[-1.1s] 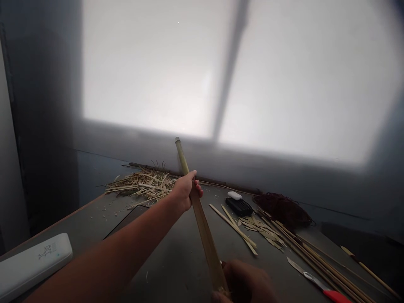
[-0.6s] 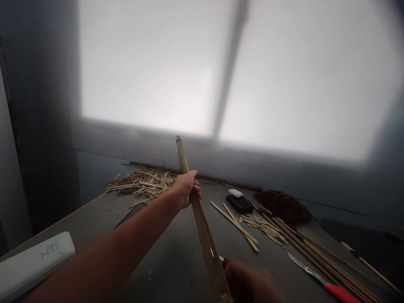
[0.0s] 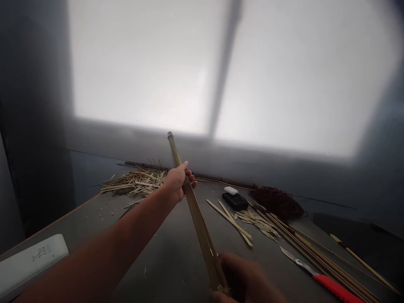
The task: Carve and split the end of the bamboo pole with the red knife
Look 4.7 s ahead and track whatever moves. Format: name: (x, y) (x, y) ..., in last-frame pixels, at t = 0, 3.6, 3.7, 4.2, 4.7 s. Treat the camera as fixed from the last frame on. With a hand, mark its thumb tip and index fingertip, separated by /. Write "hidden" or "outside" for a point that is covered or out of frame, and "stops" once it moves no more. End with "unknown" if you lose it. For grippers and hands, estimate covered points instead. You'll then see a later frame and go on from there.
green bamboo pole: (193, 202) (191, 216) (191, 217) (180, 195) (183, 181)
carving knife with dark red handle: hidden hidden hidden (216, 257) (228, 238)
left hand: (187, 163)/(187, 169) (190, 169)/(188, 176) (190, 175)/(187, 176) (182, 156)/(178, 160) (183, 136)/(182, 148)

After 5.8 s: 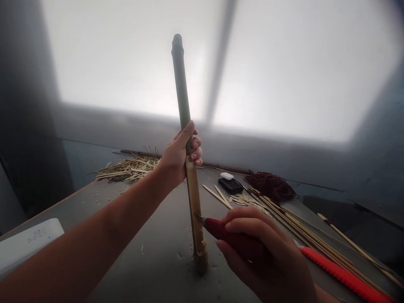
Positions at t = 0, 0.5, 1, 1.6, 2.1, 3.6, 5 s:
green bamboo pole: (190, 158) (193, 152) (191, 152) (190, 149) (190, 149) (189, 148) (193, 152)
carving knife with dark red handle: (222, 231) (224, 222) (229, 222) (227, 219) (226, 226) (223, 235) (200, 246)
left hand: (196, 117)/(195, 133) (202, 113)/(200, 134) (200, 115)/(196, 135) (196, 114)/(195, 134) (198, 114)/(193, 134) (197, 113)/(194, 133) (211, 109)/(199, 134)
right hand: (225, 242)/(227, 235) (211, 225)/(211, 230) (215, 224)/(216, 224) (221, 210)/(227, 209) (214, 227)/(218, 227) (210, 238)/(214, 244) (171, 296)/outside

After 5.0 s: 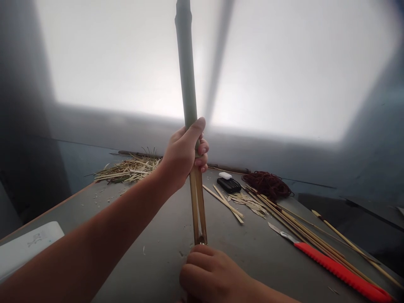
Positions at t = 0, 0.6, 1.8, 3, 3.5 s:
green bamboo pole: (194, 153) (186, 157) (183, 164) (173, 159) (180, 171)
carving knife with dark red handle: (202, 244) hidden (225, 243) (211, 225) (210, 221)
left hand: (212, 112)/(200, 136) (199, 118)/(190, 136) (190, 127)/(182, 139) (176, 103)/(165, 105) (177, 106)/(169, 127)
right hand: (175, 293)/(193, 300) (206, 286)/(213, 302) (223, 263)/(213, 271) (214, 232)/(199, 215) (209, 223)/(199, 219)

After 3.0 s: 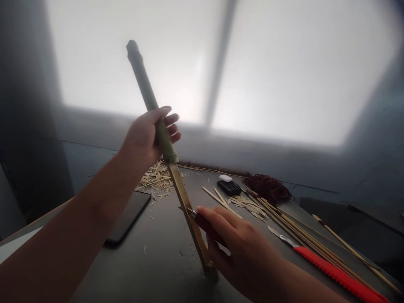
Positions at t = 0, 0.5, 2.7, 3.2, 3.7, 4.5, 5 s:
green bamboo pole: (172, 162) (179, 173) (180, 174) (179, 173) (181, 177) (174, 178) (175, 179)
carving knife with dark red handle: (207, 226) (207, 222) hidden (205, 205) (204, 206) (203, 208) (196, 203)
left hand: (175, 109)/(165, 111) (177, 112)/(169, 131) (177, 124)/(166, 132) (178, 122)/(166, 132) (181, 126)/(169, 136) (153, 102)/(144, 114) (156, 105)/(149, 109)
right hand: (211, 233)/(196, 216) (205, 224)/(196, 220) unknown

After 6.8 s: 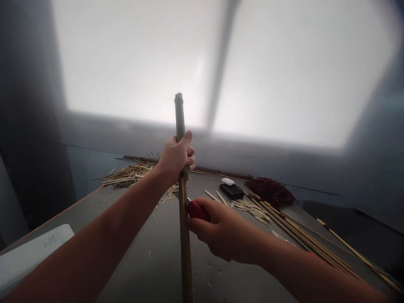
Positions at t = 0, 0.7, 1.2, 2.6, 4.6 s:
green bamboo pole: (182, 178) (187, 178) (188, 176) (193, 151) (208, 227)
carving knife with dark red handle: (199, 211) (203, 207) (205, 211) (244, 223) (257, 220)
left hand: (195, 130)/(188, 140) (197, 133)/(192, 139) (200, 127)/(193, 135) (206, 106)/(202, 116) (206, 196)/(203, 186)
right hand: (188, 225)/(197, 223) (186, 218)/(208, 220) (192, 215)/(212, 222) (236, 223)/(247, 233) (257, 225)/(253, 221)

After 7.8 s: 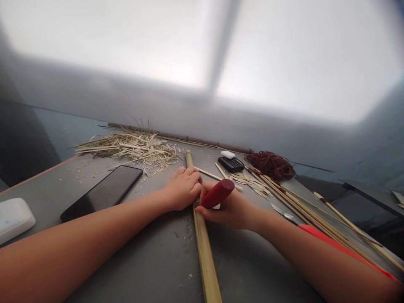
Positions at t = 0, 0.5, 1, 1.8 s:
carving knife with dark red handle: (215, 195) (214, 191) (220, 182) (217, 189)
right hand: (198, 209)/(209, 208) (203, 206)/(211, 203) (203, 201)/(216, 199) (197, 209)/(207, 205)

